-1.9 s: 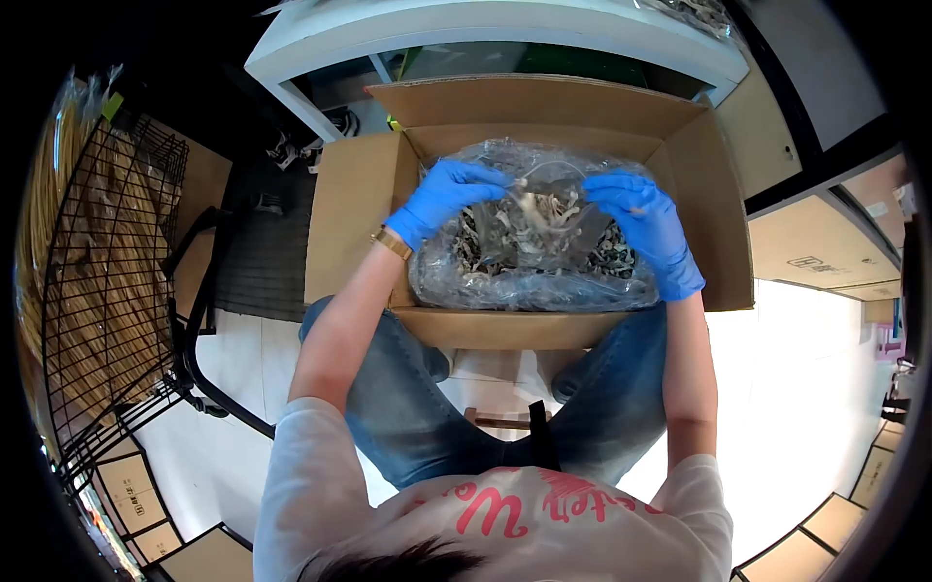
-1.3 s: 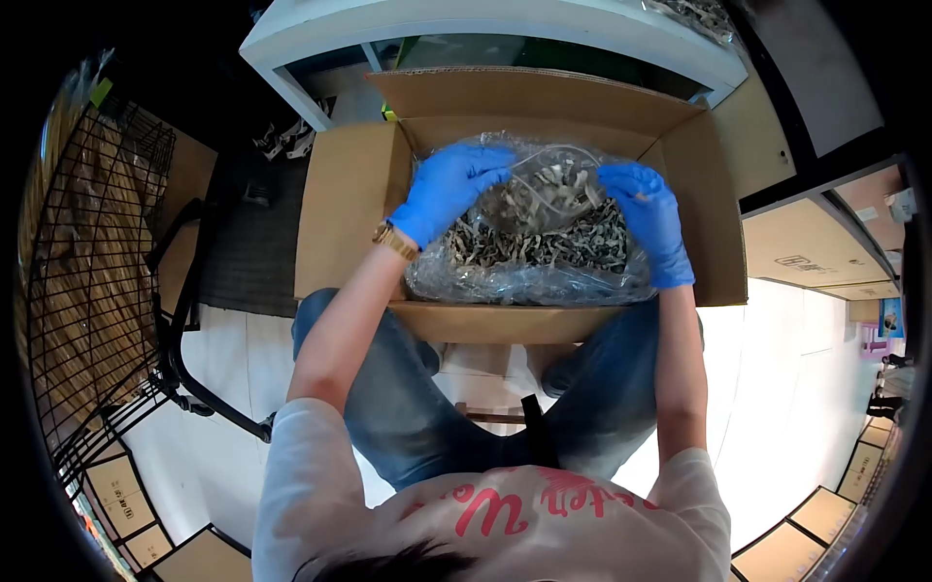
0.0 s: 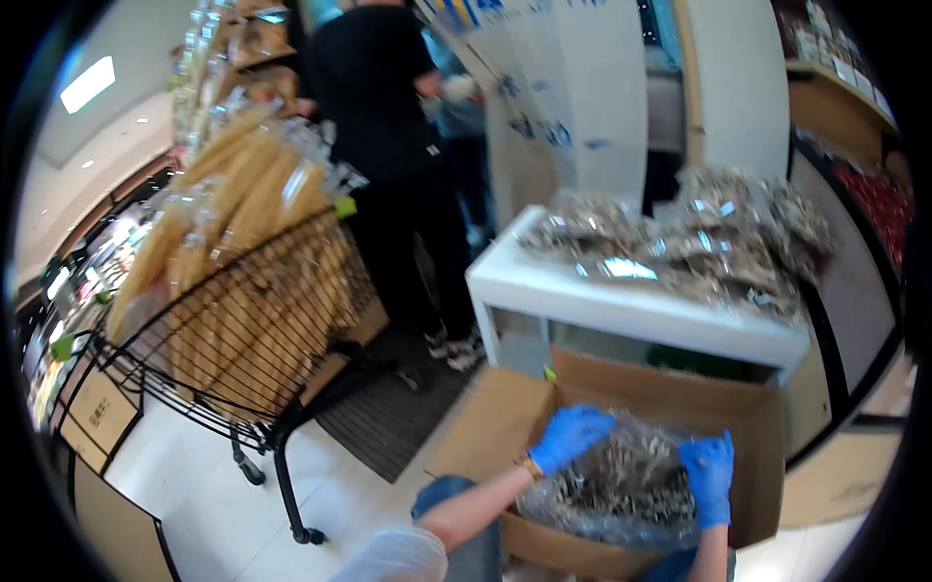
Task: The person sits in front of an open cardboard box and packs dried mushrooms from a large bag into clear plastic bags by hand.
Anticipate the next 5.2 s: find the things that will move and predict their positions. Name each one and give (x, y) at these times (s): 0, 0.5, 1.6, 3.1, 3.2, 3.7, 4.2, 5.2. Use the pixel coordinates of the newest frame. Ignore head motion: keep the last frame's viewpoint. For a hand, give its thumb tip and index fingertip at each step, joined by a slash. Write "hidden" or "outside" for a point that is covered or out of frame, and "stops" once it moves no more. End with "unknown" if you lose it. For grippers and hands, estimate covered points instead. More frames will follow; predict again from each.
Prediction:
clear zip bag of dried mushrooms: (635, 458) (631, 455) (630, 483) (627, 485) (626, 482) (620, 482) (629, 483) (630, 485)
left hand: (604, 430)/(609, 420) (601, 443)/(609, 425) (623, 471)/(624, 465) stops
right hand: (687, 458)/(684, 452) (681, 459)/(679, 455) (640, 478)/(647, 478) (634, 482)/(642, 477) (640, 480)/(648, 478) (638, 472)/(644, 472) (652, 481)/(655, 479) (650, 476)/(653, 475)

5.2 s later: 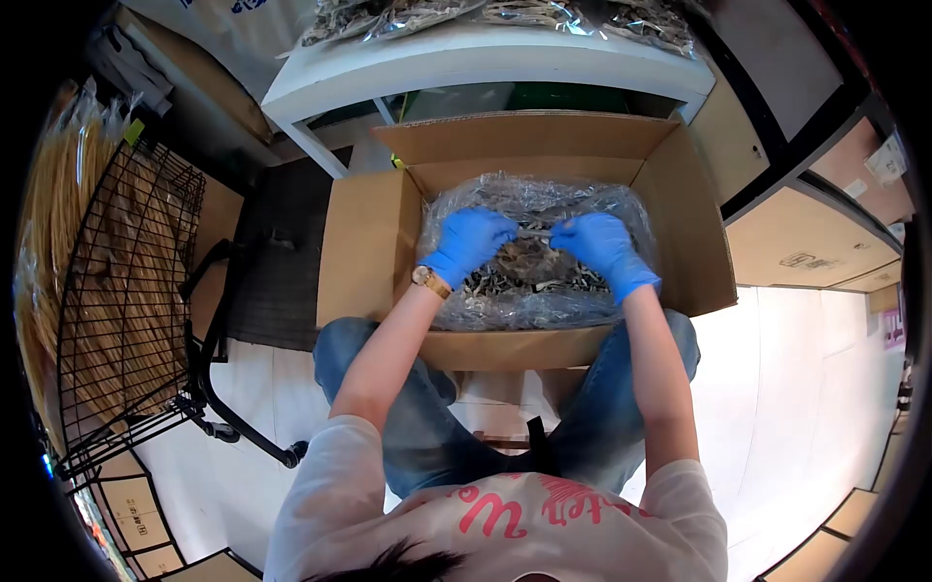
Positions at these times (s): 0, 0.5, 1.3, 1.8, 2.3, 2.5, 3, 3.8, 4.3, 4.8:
clear zip bag of dried mushrooms: (534, 258) (558, 229) (467, 78) (389, 8) outside outside outside hidden hidden hidden
cardboard box flap: (529, 137) (529, 137) (529, 137) (529, 137) (529, 137) (529, 137) (491, 155) (503, 121) (502, 131) (516, 125)
left hand: (511, 238)/(515, 231) (474, 195)/(469, 173) (423, 143)/(420, 113) (288, 128)/(308, 99) (259, 140)/(279, 112) (290, 133)/(296, 113) (338, 138)/(338, 125) (381, 167)/(384, 160) (376, 154)/(381, 151) (432, 213)/(424, 215)
right hand: (552, 242)/(556, 240) (603, 198)/(603, 190) (568, 146)/(561, 103) (475, 31)/(463, 25) outside (475, 4)/(459, 30) (566, 167)/(556, 144) (542, 110)/(552, 101) (548, 111)/(555, 111) (455, 232)/(487, 170)

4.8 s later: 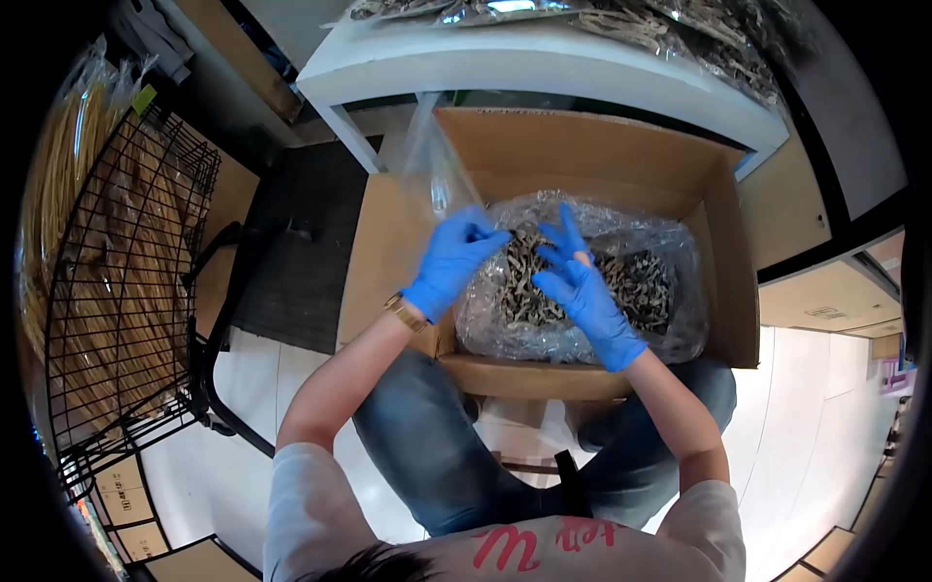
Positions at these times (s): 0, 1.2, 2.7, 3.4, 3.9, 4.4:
clear plastic zip bag: (440, 172) (567, 239) (547, 234) (582, 273) (611, 329) (545, 370)
left hand: (504, 241)/(494, 242) (542, 252)/(545, 250) (575, 307)/(564, 312) (585, 336)/(604, 322) (573, 373)/(591, 363) (547, 388)/(554, 359)
right hand: (537, 272)/(575, 202) (615, 245)/(620, 217) (589, 279)/(584, 280) (604, 301)/(597, 267) (639, 279)/(624, 263) (511, 378)/(511, 370)

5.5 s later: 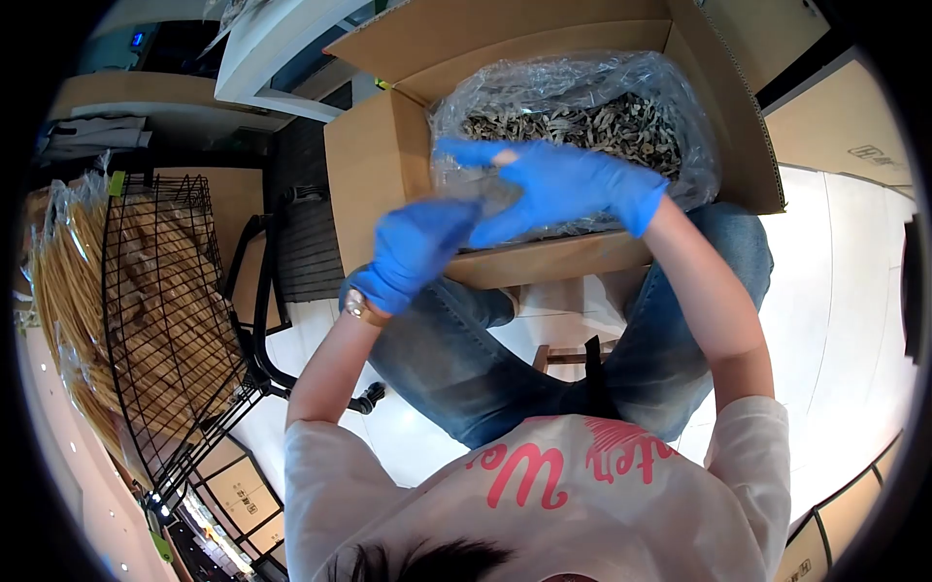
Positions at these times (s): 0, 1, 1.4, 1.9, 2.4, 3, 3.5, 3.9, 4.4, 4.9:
clear plastic zip bag: (488, 196) (503, 110) (667, 87) (616, 141) (632, 138) (623, 129) (623, 127) (609, 131) (604, 125) (600, 127)
handful of dried mushrooms: hidden hidden hidden hidden hidden hidden (505, 122) (526, 126) (525, 133) (519, 128)
left hand: (460, 225)/(476, 217) (505, 173)/(511, 142) (528, 112)/(532, 104) (591, 133)/(570, 114) (573, 135)/(564, 119) (553, 130)/(548, 120) (509, 137)/(503, 122) (510, 124)/(512, 120) (501, 129)/(516, 130) (512, 136)/(526, 132)
right hand: (481, 226)/(456, 163) (545, 112)/(542, 98) (705, 46)/(704, 56) (617, 112)/(628, 112) (617, 119)/(624, 120) (587, 106)/(576, 63) (583, 133)/(579, 125) (553, 161)/(549, 142) (540, 166)/(538, 127) (531, 158)/(528, 106)

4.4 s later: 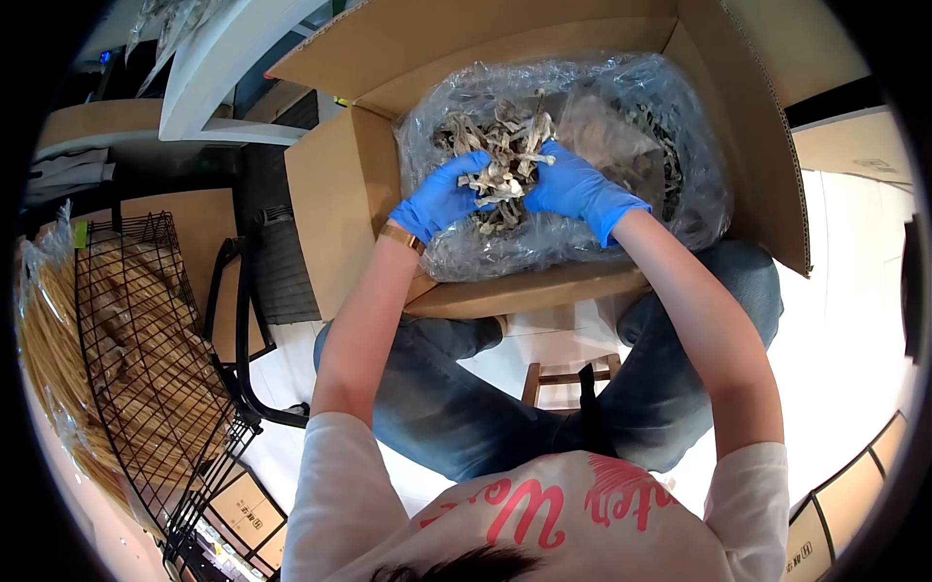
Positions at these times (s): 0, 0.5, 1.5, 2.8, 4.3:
clear plastic zip bag: (600, 145) (596, 150) (590, 140) (563, 162) (529, 171)
handful of dried mushrooms: (507, 157) (499, 151) (498, 165) (521, 135) hidden
left hand: (478, 156)/(496, 152) (491, 161)/(508, 154) (509, 171)/(518, 164) (515, 158)/(515, 150) (520, 155)/(545, 135)
right hand: (526, 198)/(522, 147) (515, 190)/(509, 124) (515, 196)/(505, 141) (536, 125)/(559, 127) (580, 122)/(570, 117)

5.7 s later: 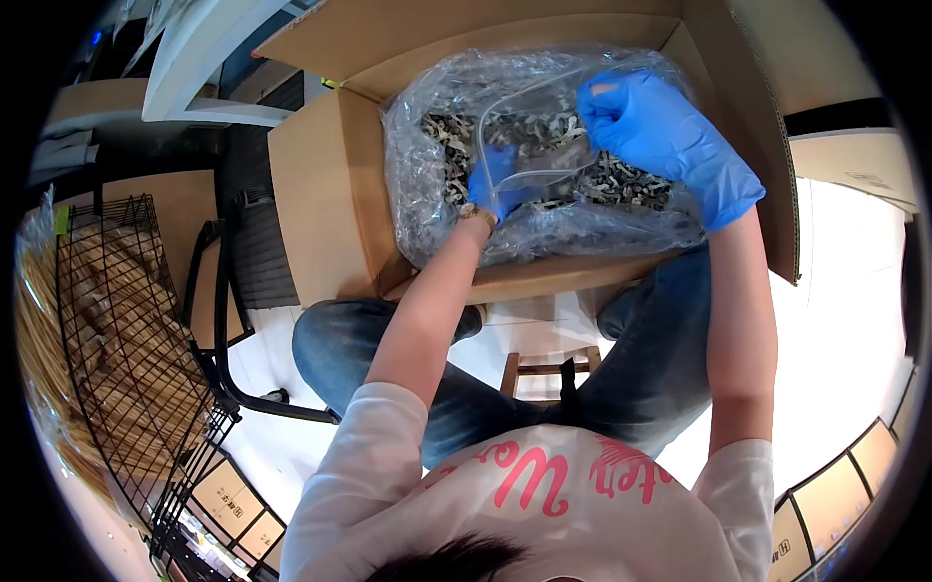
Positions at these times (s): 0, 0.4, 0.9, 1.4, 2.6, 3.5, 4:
clear plastic zip bag: (542, 143) (650, 133) (567, 172) (541, 162) (560, 156) (591, 124) (584, 127)
handful of dried mushrooms: hidden hidden hidden (422, 122) (545, 117) hidden hidden
left hand: (538, 184)/(517, 143) (533, 203)/(527, 155) (517, 180)/(507, 146) (439, 136)/(425, 102) (557, 145)/(557, 87) (505, 196)/(498, 156) (487, 221)/(506, 189)
right hand: (602, 122)/(603, 120) (726, 55)/(717, 50) (558, 120)/(552, 114) (547, 111)/(538, 112) (583, 109)/(579, 112) (656, 94)/(650, 95) (650, 97)/(647, 98)

